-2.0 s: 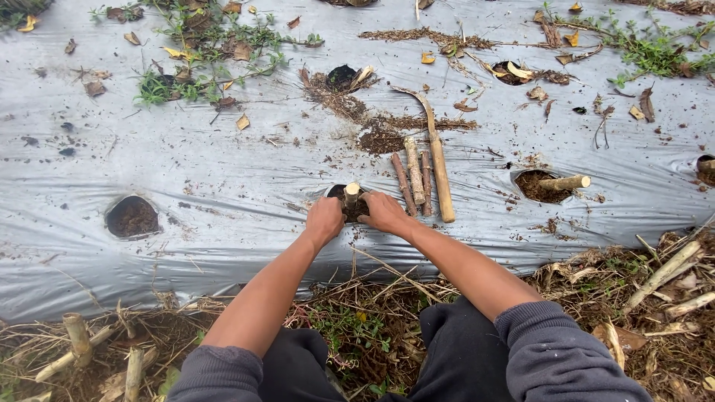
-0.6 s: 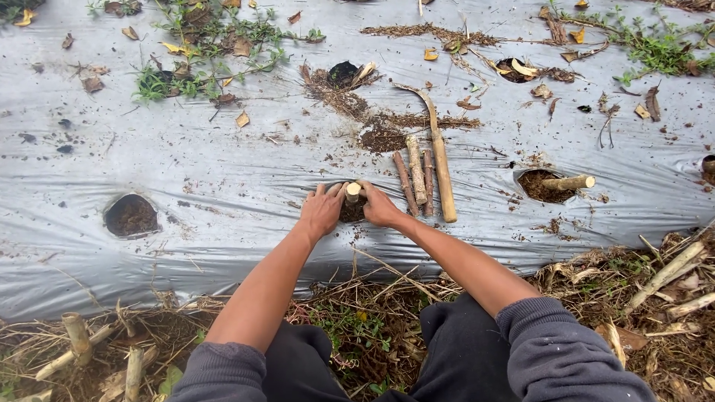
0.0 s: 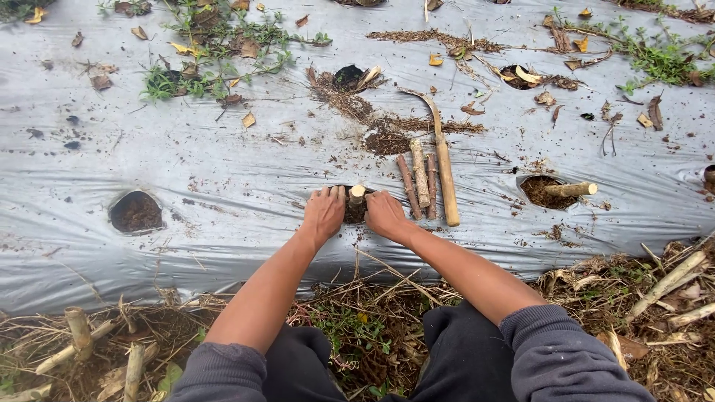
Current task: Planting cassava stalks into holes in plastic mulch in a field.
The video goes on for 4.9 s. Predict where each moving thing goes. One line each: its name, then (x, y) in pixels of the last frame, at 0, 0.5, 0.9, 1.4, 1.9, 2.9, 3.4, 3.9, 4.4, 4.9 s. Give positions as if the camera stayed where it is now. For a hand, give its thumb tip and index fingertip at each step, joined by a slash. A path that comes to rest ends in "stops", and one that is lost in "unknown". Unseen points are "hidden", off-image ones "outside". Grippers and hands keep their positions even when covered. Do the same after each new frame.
bundle of cassava stalks: (422, 175) (422, 175) (422, 175) (422, 175) (422, 175) (422, 175) (422, 175) (422, 175) (414, 171) (390, 160)
reddish-brown cassava stalk: (409, 186) (409, 186) (409, 186) (409, 186) (409, 186) (409, 186) (409, 186) (406, 182) (403, 177) (380, 167)
left hand: (336, 206)/(341, 190) (344, 213)/(338, 207) (354, 223)/(341, 214) (340, 206)/(340, 205) (342, 202)/(348, 196) (343, 209)/(343, 211) (339, 207)/(339, 207) (337, 197)/(338, 200) (334, 197)/(335, 201) (312, 185)/(309, 188)
right hand: (370, 215)/(371, 206) (367, 218)/(368, 203) (361, 225)/(367, 212) (368, 204)/(364, 199) (366, 200)/(360, 193) (367, 210)/(363, 206) (371, 209)/(366, 206) (387, 185)/(391, 175) (400, 194)/(427, 164) (392, 192)/(405, 151)

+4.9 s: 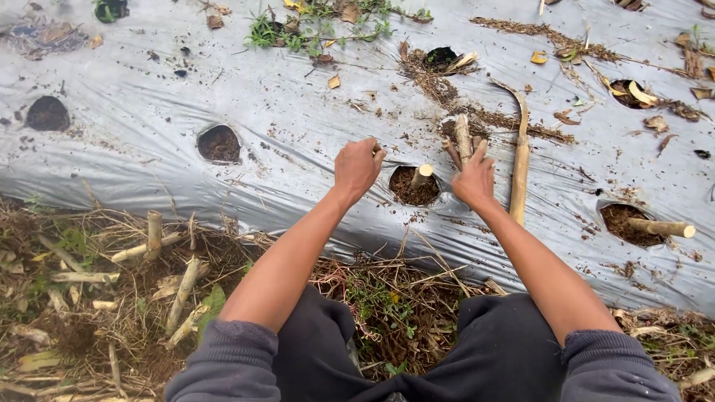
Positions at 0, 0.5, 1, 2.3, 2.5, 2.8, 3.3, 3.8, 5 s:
sickle with wooden handle: (522, 148) (522, 148) (522, 148) (522, 148) (527, 147) (522, 140) (399, 69) (322, 139) (321, 135)
bundle of cassava stalks: (466, 148) (412, 119) (305, 122) (271, 125) (271, 106) (257, 96) (218, 99) (282, 134) (290, 134)
reddish-brown cassava stalk: (454, 154) (397, 129) (290, 118) (266, 110) (267, 95) (246, 91) (206, 99) (272, 129) (208, 109)
left hand: (382, 156)/(377, 159) (433, 139)/(420, 144) (333, 127)/(310, 129) (288, 129)/(274, 133) (280, 121)/(272, 121) (262, 111)/(257, 109) (225, 98)/(206, 109) (285, 130)/(281, 135) (196, 93)/(203, 82)
right hand: (459, 182)/(484, 144) (398, 166)/(437, 120) (355, 204)/(364, 151) (522, 180)/(567, 166) (517, 191)/(544, 212) (515, 192)/(537, 202) (401, 130)/(415, 136) (323, 193)/(341, 184) (216, 146)/(225, 143)

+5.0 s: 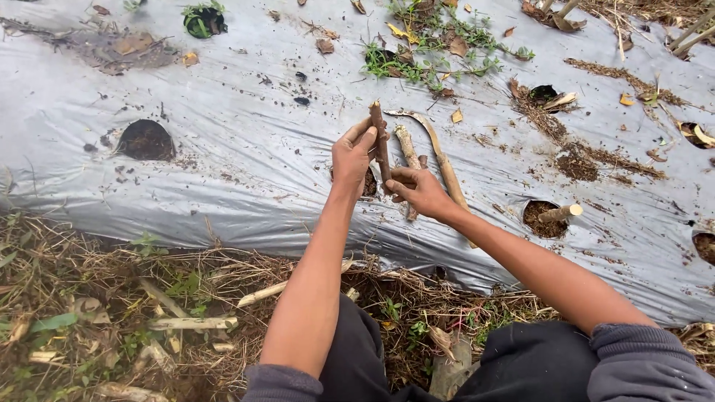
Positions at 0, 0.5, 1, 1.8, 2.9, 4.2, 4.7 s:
reddish-brown cassava stalk: (381, 145) (385, 143) (346, 157) (370, 179) hidden hidden (376, 181)
left hand: (376, 130)/(375, 118) (380, 135)/(382, 124) (337, 161)/(333, 158) (343, 192)/(331, 192) (350, 193)/(344, 202) (354, 186)/(351, 189) (369, 185)/(362, 179)
right hand: (386, 183)/(385, 178) (375, 183)/(388, 184) (375, 186)/(379, 185) (375, 196)/(365, 188) (377, 196)/(364, 193) (379, 193)/(373, 184) (366, 198)/(370, 190)

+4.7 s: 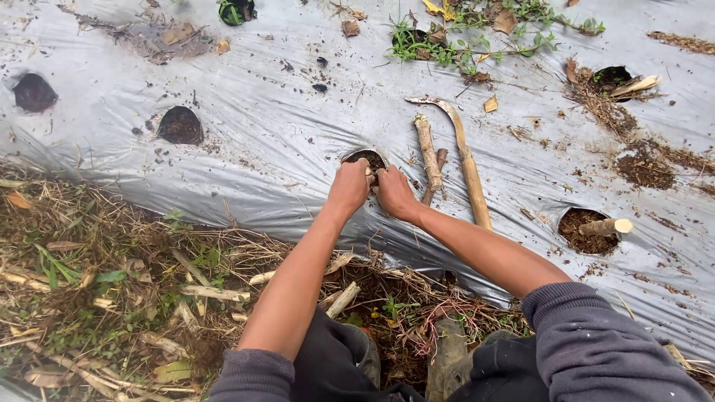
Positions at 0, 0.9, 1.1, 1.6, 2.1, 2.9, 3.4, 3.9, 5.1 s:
left hand: (371, 177)/(365, 171) (352, 177)/(358, 172) (352, 174)/(360, 155) (349, 178)/(361, 168) (348, 184)/(347, 183) (353, 174)/(356, 174) (353, 170)/(357, 159) (352, 170)/(354, 161) (353, 164)/(355, 166)
right hand: (376, 190)/(382, 181) (376, 182)/(371, 174) (374, 182)/(370, 173) (373, 183)/(373, 170) (380, 183)/(374, 167) (382, 183)/(380, 181) (380, 170)/(383, 166) (377, 161)/(375, 155) (378, 179)/(378, 165)

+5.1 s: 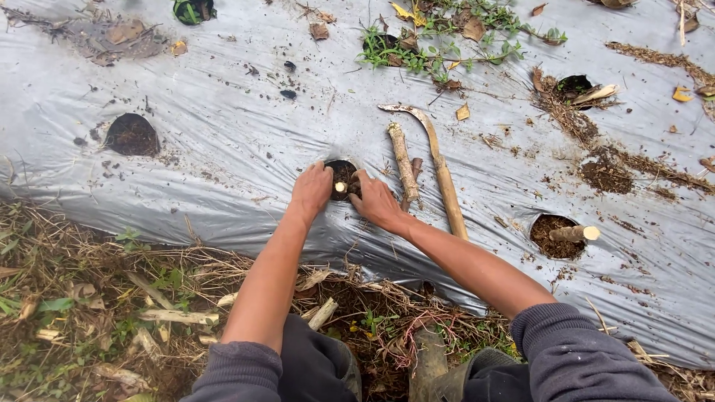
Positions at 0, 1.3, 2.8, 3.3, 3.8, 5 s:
left hand: (325, 179)/(327, 181) (319, 186)/(326, 178) (325, 176)/(332, 165) (328, 180)/(342, 169) (323, 191)/(335, 180) (333, 188)/(333, 173)
right hand: (352, 198)/(352, 183) (345, 190)/(348, 182) (359, 192)/(351, 162) (355, 184)/(346, 166) (356, 187)/(354, 182) (352, 157)/(358, 170)

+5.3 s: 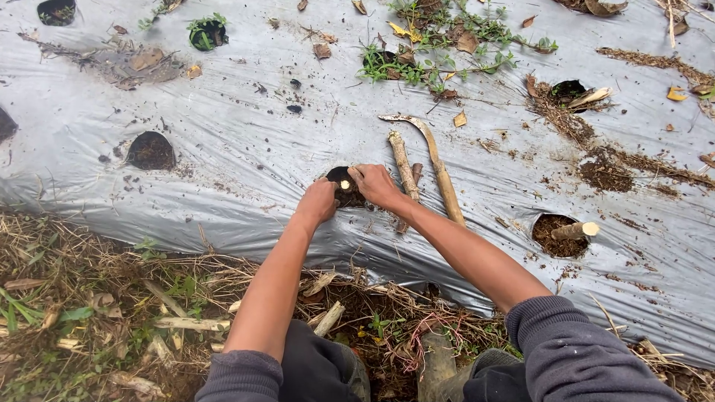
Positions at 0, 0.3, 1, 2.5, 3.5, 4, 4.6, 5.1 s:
left hand: (335, 204)/(335, 193) (336, 205)/(335, 195) (332, 185)/(336, 182) (342, 209)/(333, 174) (339, 203)/(341, 198) (346, 208)/(340, 202) (326, 195)/(330, 190) (327, 191)/(324, 193)
right hand: (350, 172)/(358, 184) (364, 205)/(369, 191) (351, 204)/(358, 197) (349, 211)/(351, 186) (351, 202)/(346, 189) (350, 200)/(346, 192) (355, 204)/(348, 187) (355, 208)/(346, 189)

